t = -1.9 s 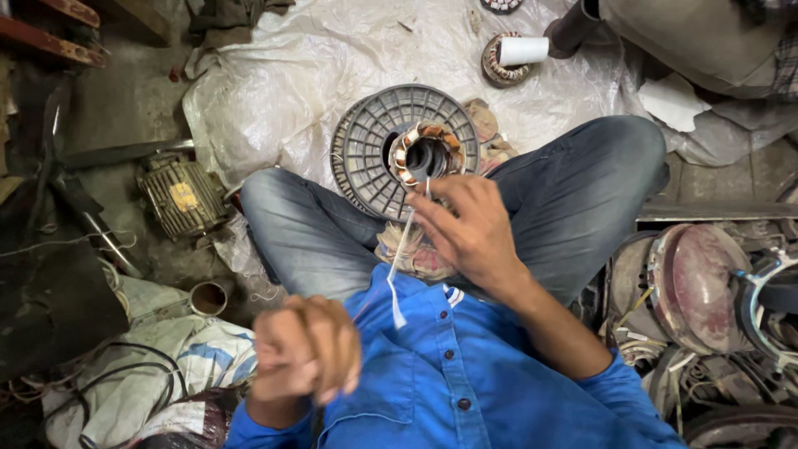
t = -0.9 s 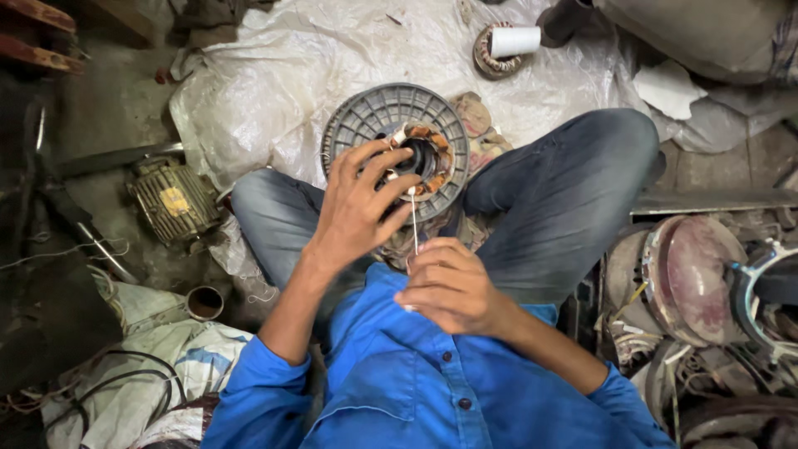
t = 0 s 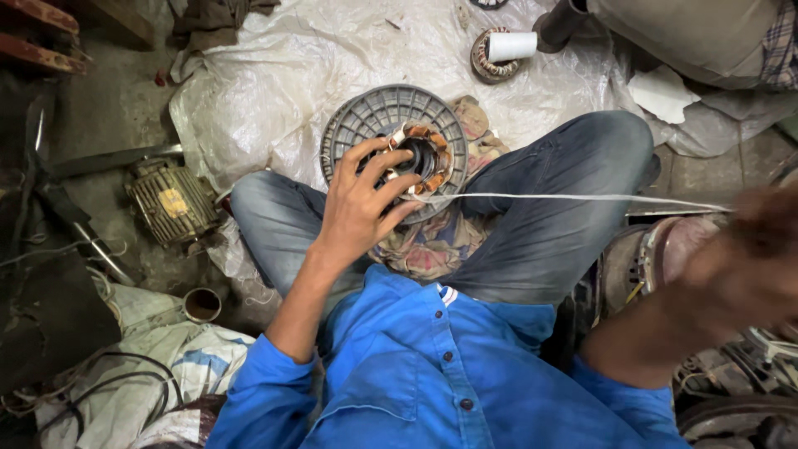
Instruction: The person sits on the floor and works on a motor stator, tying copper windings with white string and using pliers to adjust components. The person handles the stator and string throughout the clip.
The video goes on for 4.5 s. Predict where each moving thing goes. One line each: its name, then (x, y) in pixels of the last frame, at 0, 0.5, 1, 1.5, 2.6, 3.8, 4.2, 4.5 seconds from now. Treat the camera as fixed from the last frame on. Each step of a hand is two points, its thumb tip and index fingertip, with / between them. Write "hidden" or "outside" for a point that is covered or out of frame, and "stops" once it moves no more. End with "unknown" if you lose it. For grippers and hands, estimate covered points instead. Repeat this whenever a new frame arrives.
copper-wound motor stator: (414, 160) (412, 162) (412, 162) (413, 167) (420, 177) (415, 161) stops
white string: (580, 197) (450, 198) (448, 199) (441, 206) (430, 216) (403, 237) (403, 280) (406, 275)
left hand: (419, 205)/(412, 179) (422, 241)/(419, 229) (398, 207)/(394, 205) (414, 214)/(400, 181) (413, 219)/(407, 194) (390, 363)/(381, 355) (307, 448)/(314, 441) (359, 401)/(367, 387)
right hand: (718, 197)/(732, 200) (443, 228)/(451, 213) (435, 224)/(438, 208) (463, 181)/(466, 177) (437, 193)/(441, 188) (429, 192)/(425, 175) (414, 234)/(415, 225) (399, 240)/(387, 234)

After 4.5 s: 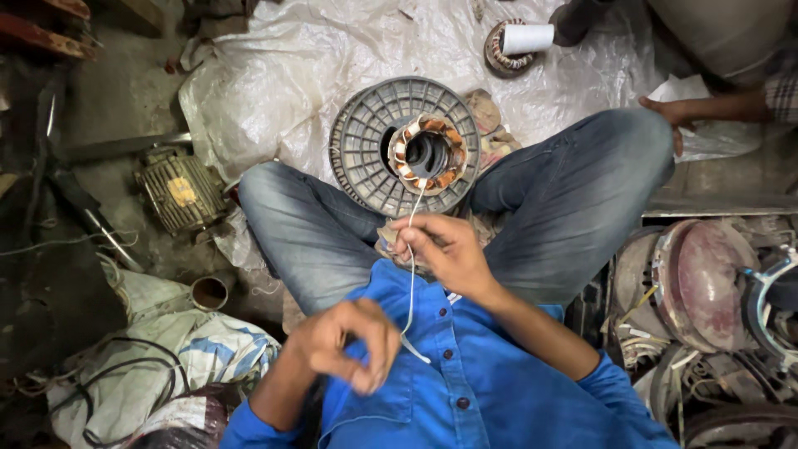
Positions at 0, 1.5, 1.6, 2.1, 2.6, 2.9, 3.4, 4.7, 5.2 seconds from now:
white string: (411, 268) (443, 211) (441, 210) (427, 202) (468, 238) (501, 219) (454, 210) (426, 206) (426, 206)
left hand: (363, 393)/(370, 379) (418, 203)/(419, 173) (421, 202)/(415, 171) (420, 196)/(421, 170) (432, 226)/(438, 201) (429, 248)/(435, 235) (421, 234)/(415, 210) (411, 204)/(398, 168) (411, 203)/(400, 173)
right hand: (406, 232)/(394, 226) (445, 237)/(436, 227) (453, 241)/(441, 236) (424, 255)/(424, 256) (490, 269)/(482, 260) (612, 178)/(609, 174) (500, 190)/(496, 185) (444, 168)/(448, 166) (426, 178)/(424, 165)

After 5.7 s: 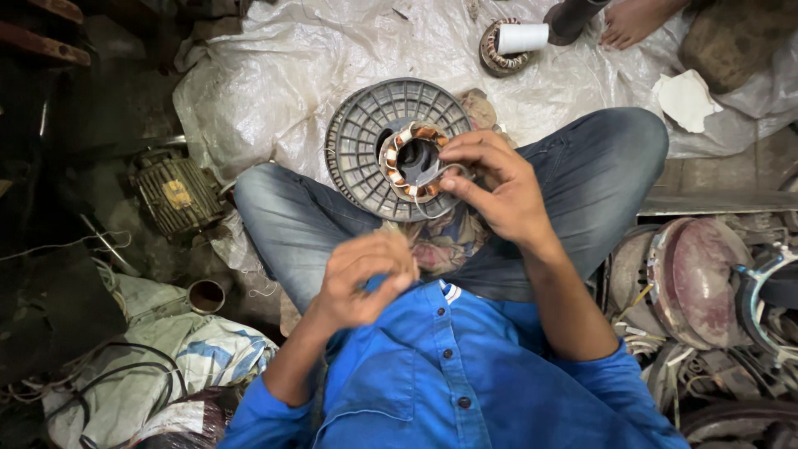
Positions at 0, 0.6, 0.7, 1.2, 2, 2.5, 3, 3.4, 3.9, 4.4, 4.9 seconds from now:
white string: (435, 212) (385, 296) (392, 292) (430, 212) (450, 272) (468, 250) (463, 218) (444, 216) (428, 220) (423, 219) (437, 220)
left hand: (410, 273)/(399, 271) (198, 444)/outside (225, 439)/outside (424, 279)/(422, 266) (415, 199)/(417, 173) (451, 277)/(457, 262) (428, 245)/(426, 232) (424, 225)/(432, 224) (417, 204)/(398, 165) (413, 206)/(399, 172) (418, 235)/(411, 227)
right hand: (444, 183)/(440, 158) (408, 267)/(397, 254) (410, 272)/(396, 261) (419, 303)/(422, 251) (555, 402)/(540, 413) (526, 246)/(523, 232) (446, 246)/(447, 228) (462, 198)/(473, 191) (451, 168)/(452, 162) (431, 182)/(431, 172) (444, 193)/(442, 166)

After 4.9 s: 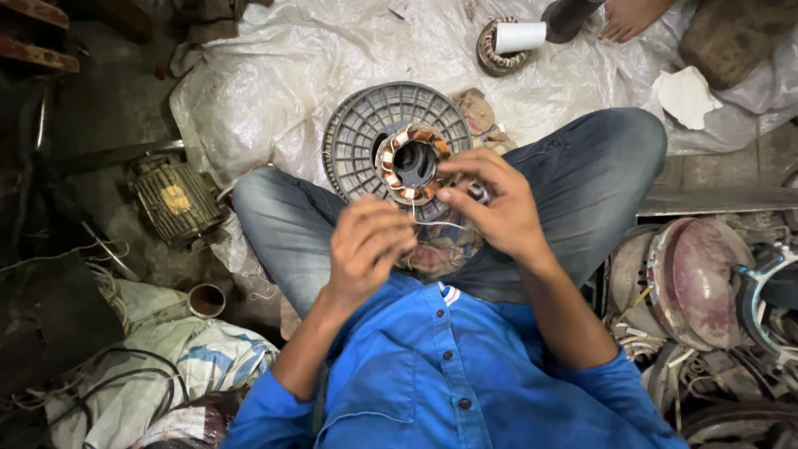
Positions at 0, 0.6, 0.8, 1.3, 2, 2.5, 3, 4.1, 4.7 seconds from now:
white string: (436, 223) (412, 283) (396, 279) (413, 205) (416, 209) (417, 216) (420, 221) (418, 248) (518, 167)
left hand: (418, 238)/(411, 231) outside/(357, 439) outside (402, 200)/(402, 185) (408, 199)/(412, 177) (417, 206)/(420, 181) (425, 204)/(425, 185) (427, 201)/(416, 177) (430, 207)/(421, 175)
right hand: (444, 196)/(442, 170) (431, 191)/(424, 176) (420, 254)/(403, 236) (419, 251)/(408, 228) (415, 249)/(409, 240) (411, 256)/(409, 246) (406, 285)/(410, 277) (413, 327)/(411, 318) (659, 210)/(656, 178)

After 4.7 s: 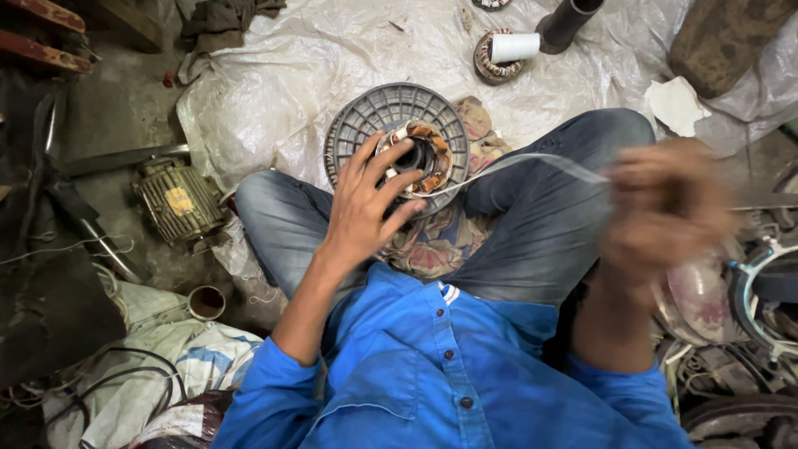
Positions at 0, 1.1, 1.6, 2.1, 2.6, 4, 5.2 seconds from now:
white string: (511, 163) (427, 199) (433, 201) (423, 208) (422, 207) (446, 178) (409, 244)
left hand: (426, 206)/(418, 174) (415, 217)/(415, 214) (417, 207)/(402, 169) (413, 211)/(402, 180) (413, 210)/(401, 183) (397, 244)/(392, 243) (294, 373)/(313, 402)
right hand: (649, 202)/(646, 171) (442, 200)/(451, 192) (443, 173)/(443, 170) (445, 172)/(443, 169) (438, 185)/(438, 180) (447, 176)/(444, 153) (402, 297)/(384, 278)

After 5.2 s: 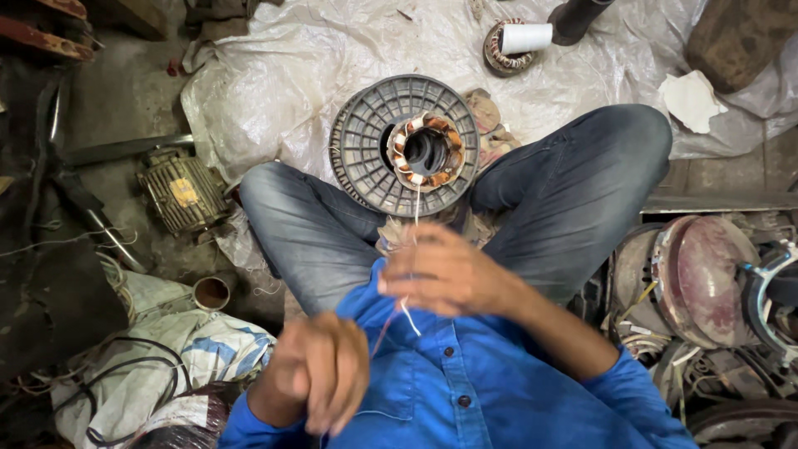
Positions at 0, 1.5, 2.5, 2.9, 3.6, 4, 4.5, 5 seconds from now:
white string: (413, 243) (435, 206) stops
left hand: (298, 374)/(316, 403) (421, 238)/(421, 236) (414, 199)/(406, 172) stops
right hand: (405, 296)/(387, 277) (462, 197)/(463, 193) (456, 167)/(457, 165) (458, 169)/(460, 169) (460, 175)/(463, 171) (454, 177)/(456, 175) (456, 178)/(459, 174) (459, 184)/(468, 181)

